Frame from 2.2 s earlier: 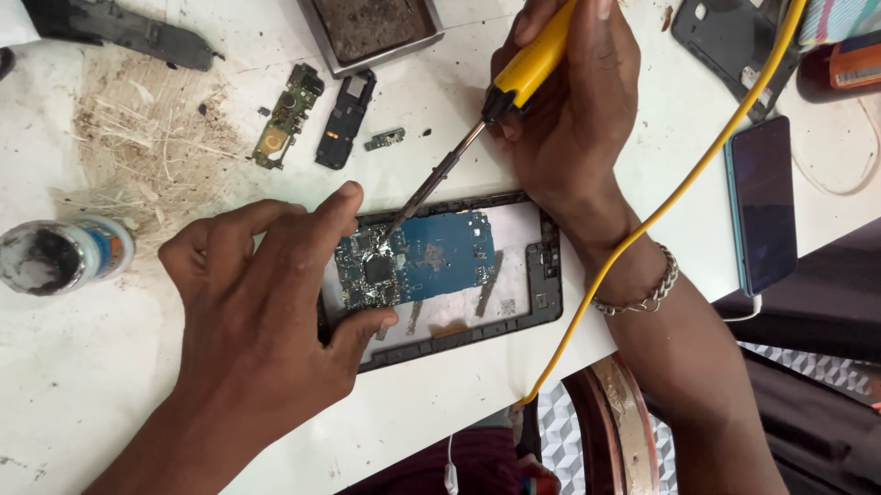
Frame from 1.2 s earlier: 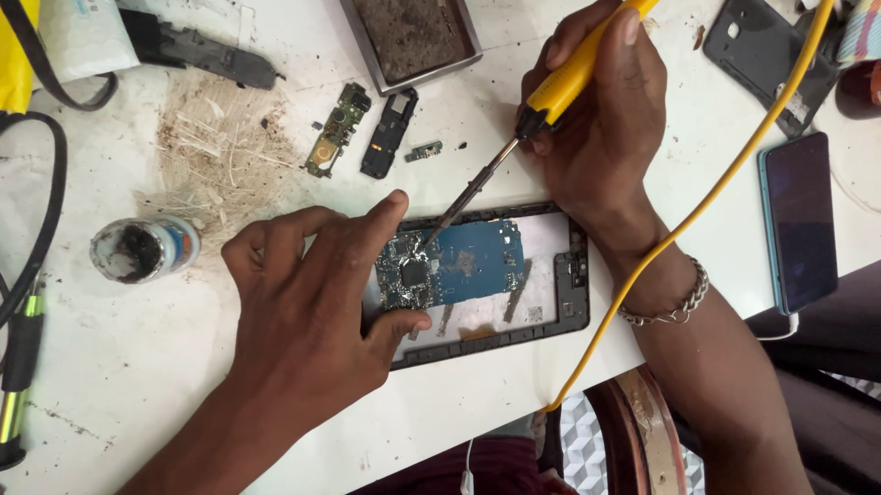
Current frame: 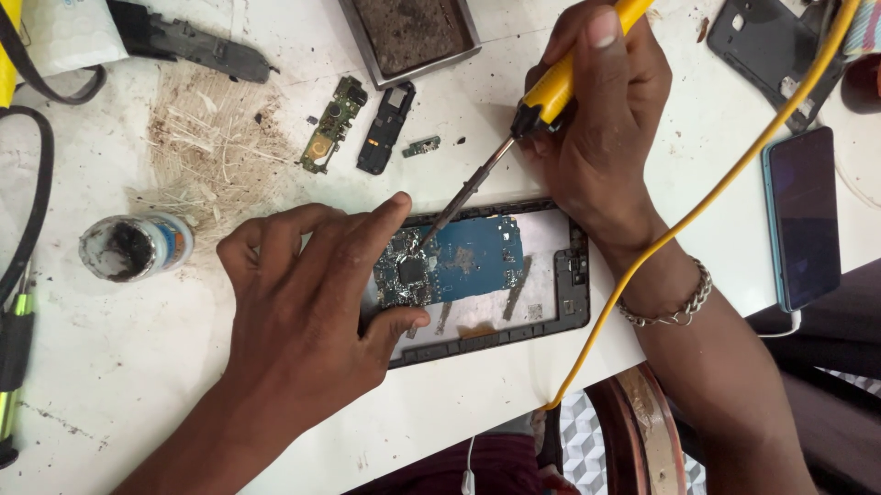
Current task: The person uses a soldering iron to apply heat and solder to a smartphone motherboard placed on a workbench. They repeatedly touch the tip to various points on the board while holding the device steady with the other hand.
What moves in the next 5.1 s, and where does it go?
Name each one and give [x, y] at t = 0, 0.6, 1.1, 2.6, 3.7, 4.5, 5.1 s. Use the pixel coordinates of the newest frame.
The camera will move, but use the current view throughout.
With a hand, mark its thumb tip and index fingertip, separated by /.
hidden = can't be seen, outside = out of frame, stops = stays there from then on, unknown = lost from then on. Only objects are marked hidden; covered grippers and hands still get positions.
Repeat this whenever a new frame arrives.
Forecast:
left hand: [426, 323]/[398, 197] [426, 322]/[398, 199] [405, 317]/[399, 201] [394, 316]/[397, 197] stops

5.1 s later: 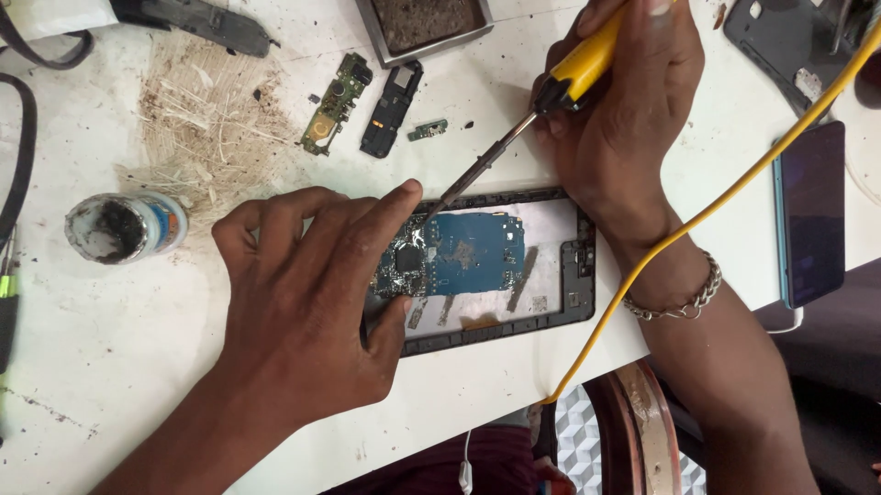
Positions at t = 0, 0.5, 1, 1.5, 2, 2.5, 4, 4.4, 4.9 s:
left hand: [401, 305]/[408, 184] [400, 306]/[408, 185] [400, 306]/[403, 185] [400, 305]/[401, 183] [399, 304]/[399, 183] [405, 309]/[400, 192] [363, 288]/[381, 213] stops
right hand: [668, 17]/[587, 49] [661, 10]/[579, 52] [655, 7]/[576, 52] [642, 19]/[566, 55] [645, 13]/[566, 58] [626, 2]/[566, 79] [582, 43]/[551, 81] [569, 42]/[539, 80] [565, 44]/[540, 87]

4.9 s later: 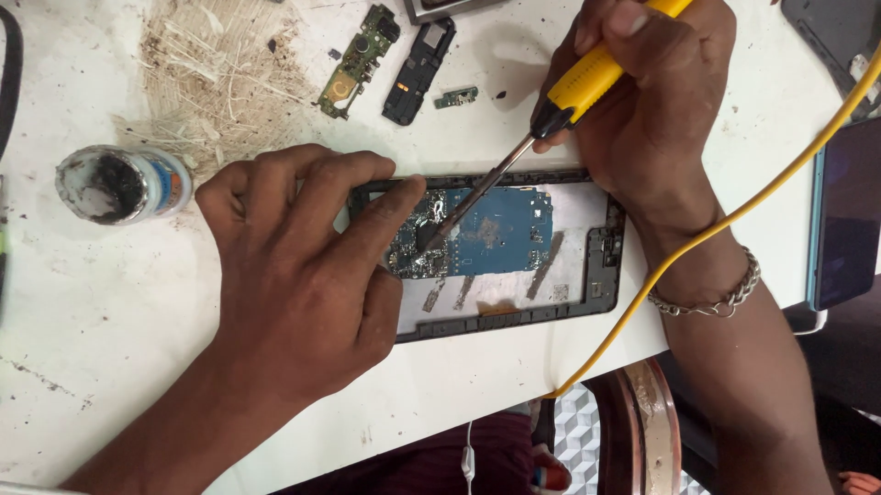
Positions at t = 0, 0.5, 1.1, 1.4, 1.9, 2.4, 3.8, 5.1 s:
left hand: [377, 268]/[404, 190] [378, 267]/[403, 189] [369, 278]/[408, 189] [368, 287]/[412, 193] [368, 284]/[412, 192] [367, 284]/[410, 186] [365, 286]/[410, 185] [361, 281]/[411, 172]
right hand: [641, 12]/[600, 61] [636, 14]/[597, 53] [669, 9]/[625, 46] [704, 34]/[614, 49] [695, 24]/[612, 47] [683, 18]/[619, 38] [662, 11]/[616, 47] [787, 24]/[668, 44]

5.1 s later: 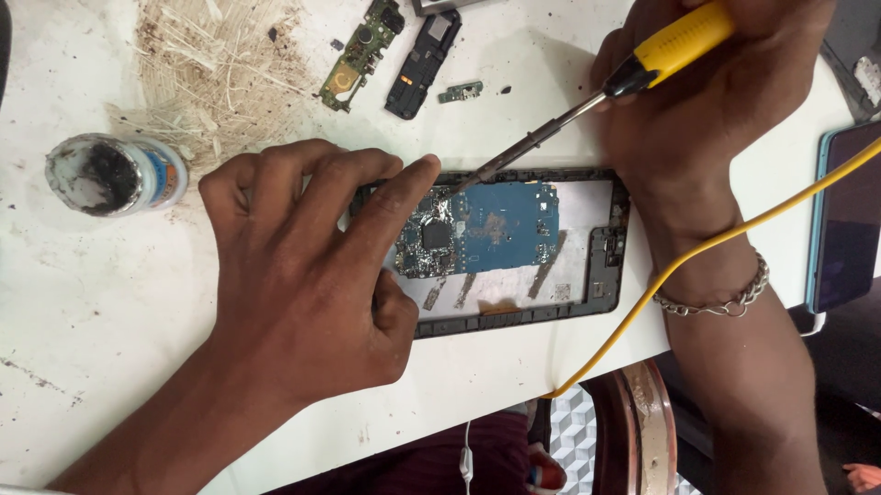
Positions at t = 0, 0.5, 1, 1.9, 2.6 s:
left hand: [366, 277]/[422, 165] [379, 289]/[422, 170] [401, 290]/[416, 182] [401, 290]/[422, 172] [403, 294]/[428, 155]
right hand: [819, 19]/[689, 38] [819, 9]/[698, 38] [824, 1]/[709, 31] [809, 13]/[670, 22] [807, 15]/[654, 31]

